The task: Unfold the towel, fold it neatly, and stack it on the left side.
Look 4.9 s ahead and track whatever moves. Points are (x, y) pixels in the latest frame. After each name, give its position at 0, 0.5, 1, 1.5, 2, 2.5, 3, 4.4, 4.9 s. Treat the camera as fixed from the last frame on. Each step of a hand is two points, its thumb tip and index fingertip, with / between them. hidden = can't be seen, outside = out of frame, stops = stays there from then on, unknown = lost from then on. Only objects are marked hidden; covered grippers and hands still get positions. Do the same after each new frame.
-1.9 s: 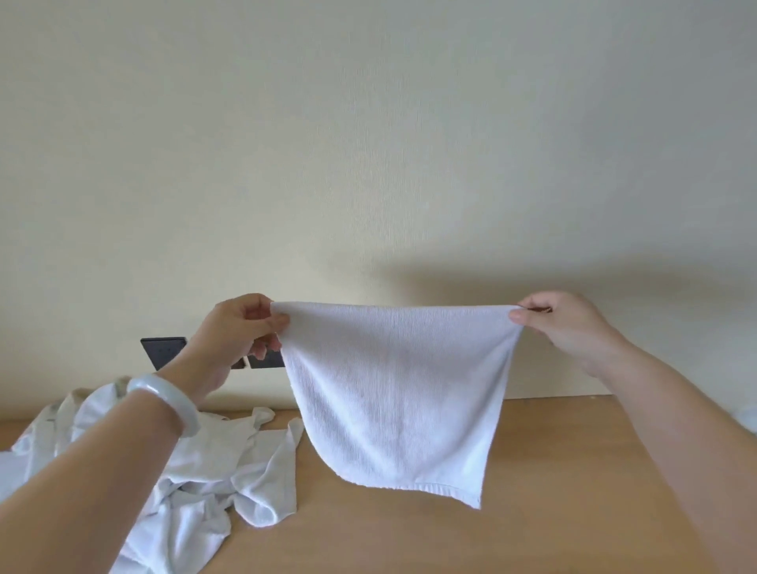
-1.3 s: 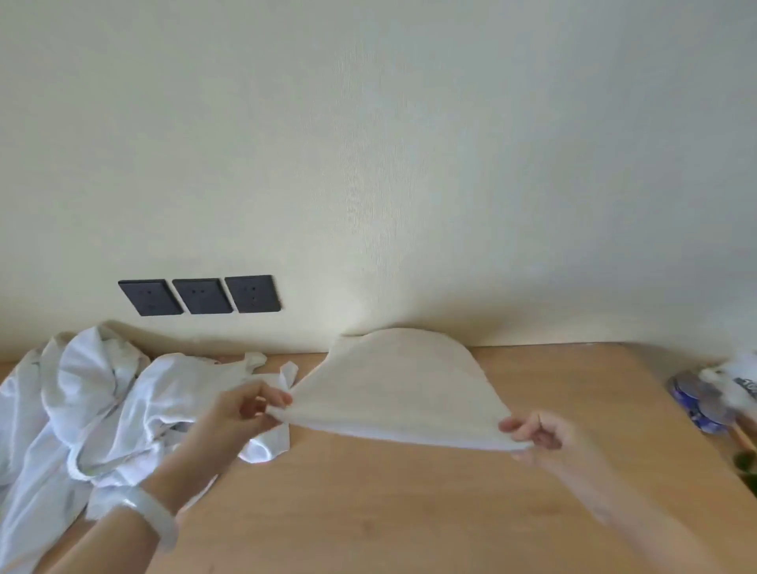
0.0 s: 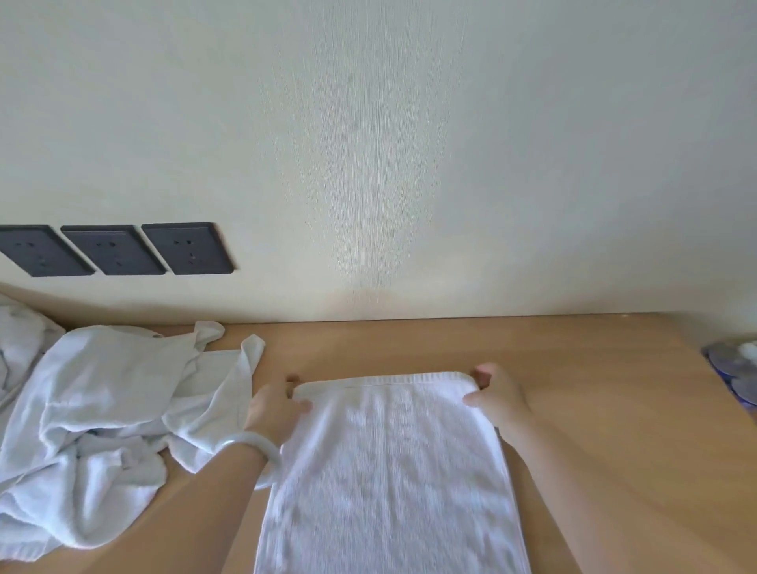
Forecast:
white towel: (390, 479) (392, 491) (392, 493) (390, 497) (384, 386) (394, 224) (387, 336) (338, 339) (327, 376)
left hand: (305, 407)/(299, 384) (301, 402)/(308, 412) (314, 399)/(311, 400) (303, 388)/(286, 402) (240, 283)/(230, 293) outside (131, 120)/(139, 156) (55, 255)/(68, 271) (357, 156)/(369, 170)
right hand: (466, 401)/(469, 376) (476, 411)/(473, 415) (454, 397)/(451, 388) (473, 400)/(481, 394) (559, 291)/(581, 285) outside (686, 168)/(701, 172) (533, 337)/(543, 346) (558, 476)/(571, 494)

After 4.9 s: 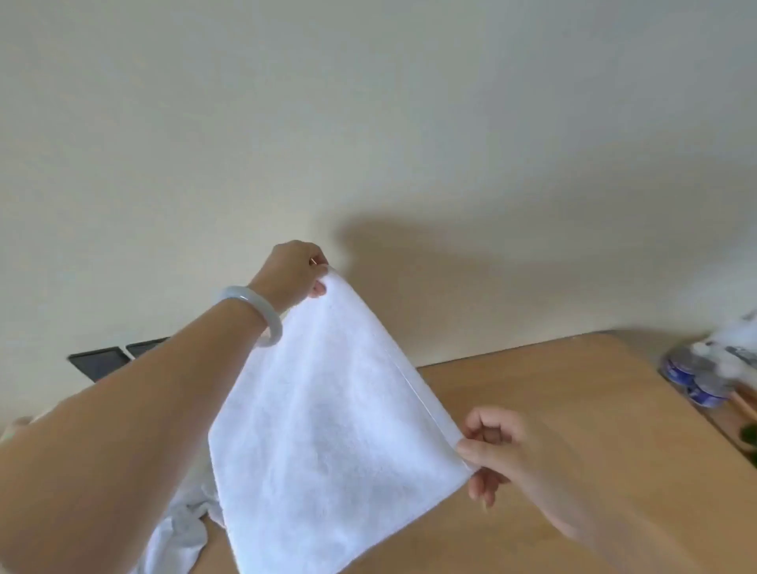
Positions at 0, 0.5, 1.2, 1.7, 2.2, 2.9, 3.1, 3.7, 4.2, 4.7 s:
white towel: (331, 432) (412, 504) (438, 494) (432, 523) (432, 523) (432, 523) (432, 523) (432, 523) (432, 523) (432, 513)
left hand: (317, 271)/(326, 277) (404, 502)/(397, 461) outside outside/(308, 556) (336, 521)/(319, 497) (355, 455)/(333, 434) (358, 460)/(335, 436) (380, 560)/(368, 513) outside outside
right hand: (458, 448)/(469, 458) outside (448, 513)/(449, 476) (433, 518)/(443, 492) (465, 472)/(491, 453) (446, 429)/(465, 408) (436, 431)/(463, 409) (419, 543)/(424, 498) outside outside

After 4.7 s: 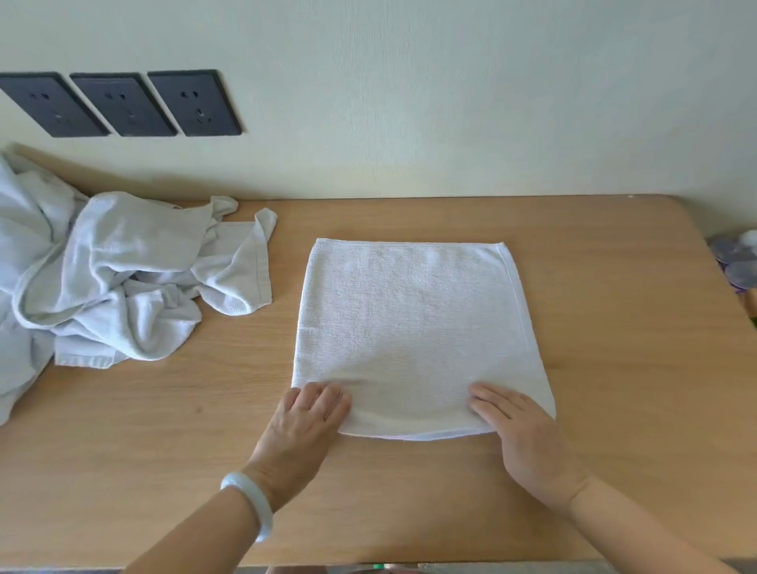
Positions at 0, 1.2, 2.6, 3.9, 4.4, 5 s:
white towel: (420, 337) (411, 377) (405, 358) (405, 358) (418, 351) (404, 356)
left hand: (305, 433)/(340, 400) (289, 326)/(297, 330) (334, 352)/(310, 315) (307, 364)/(285, 328) (289, 410)/(284, 399) (276, 395)/(268, 381)
right hand: (504, 418)/(472, 403) (479, 315)/(474, 314) (437, 323)/(459, 298) (469, 354)/(492, 333) (294, 351)/(287, 321) (302, 353)/(297, 315)

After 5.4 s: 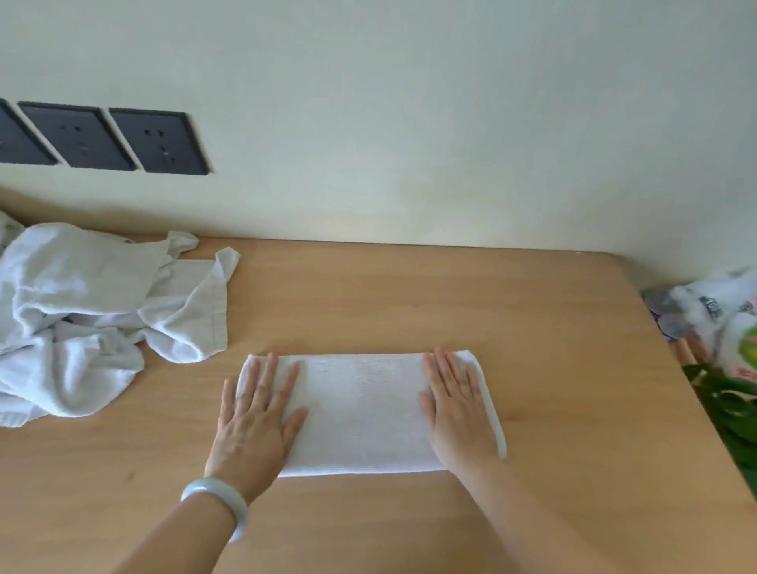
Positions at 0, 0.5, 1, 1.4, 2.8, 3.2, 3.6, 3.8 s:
white towel: (367, 412) (371, 416) (324, 424) outside outside outside outside outside
left hand: (296, 409)/(287, 368) (269, 399)/(236, 407) (194, 397)/(204, 401) outside outside outside outside outside
right hand: (427, 392)/(429, 362) (455, 389)/(477, 393) (428, 363)/(438, 375) (123, 369)/(127, 387) outside unknown

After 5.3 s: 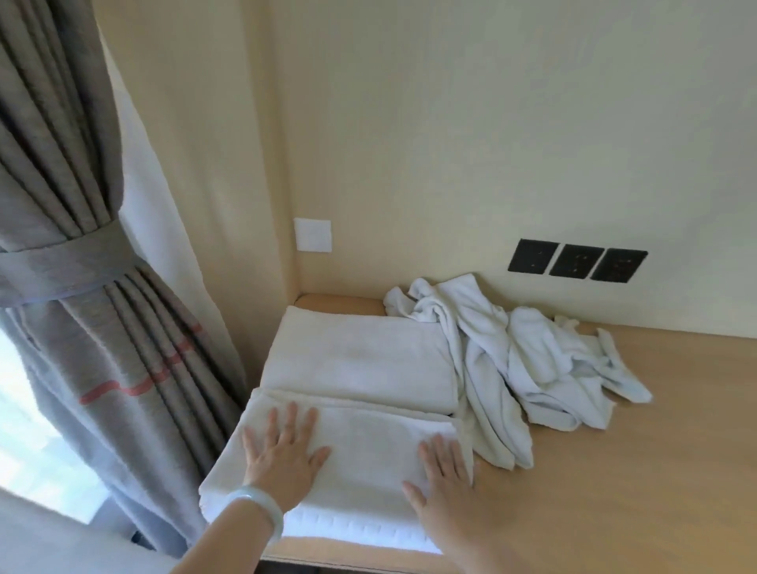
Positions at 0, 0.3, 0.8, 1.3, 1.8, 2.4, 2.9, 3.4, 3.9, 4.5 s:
white towel: (546, 349) (546, 349) (546, 349) (579, 326) (741, 315) outside outside outside outside outside
left hand: (326, 442)/(310, 407) (421, 404)/(398, 395) (553, 372)/(543, 343) (573, 300)/(564, 297) outside outside outside outside/(745, 325) (697, 431)/(690, 422) outside
right hand: (413, 474)/(429, 430) (500, 396)/(494, 365) (578, 362)/(572, 335) (671, 317)/(652, 294) outside outside outside outside outside outside

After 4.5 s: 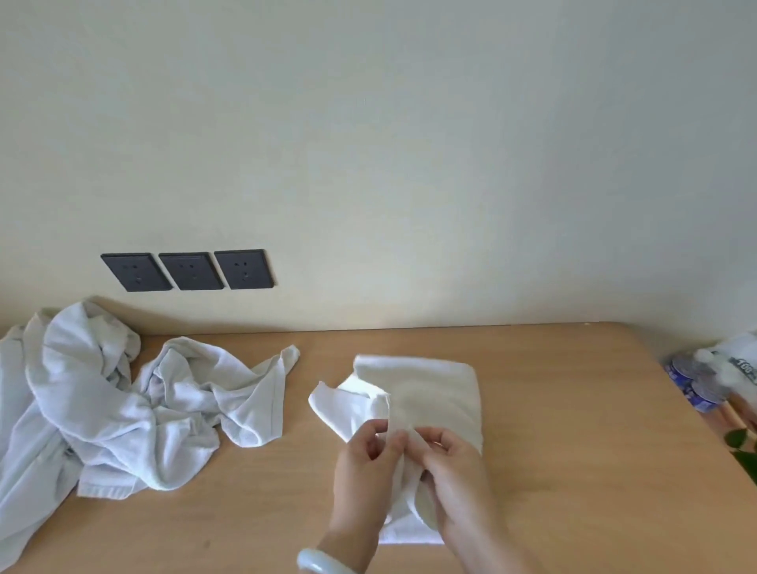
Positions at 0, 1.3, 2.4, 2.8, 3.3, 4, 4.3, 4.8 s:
white towel: (414, 426) (409, 445) (433, 387) (399, 371) (406, 315) (394, 458) (395, 471) (395, 471)
left hand: (406, 432)/(409, 436) (401, 413)/(411, 398) (266, 352)/(272, 341) (258, 275)/(258, 274) (251, 300)/(254, 298) outside outside (332, 499)/(317, 466)
right hand: (404, 441)/(404, 440) (410, 415)/(406, 381) (584, 284)/(563, 272) (562, 286)/(561, 283) (575, 330)/(568, 309) (524, 567)/(531, 549) (511, 538)/(521, 532) (408, 486)/(421, 450)

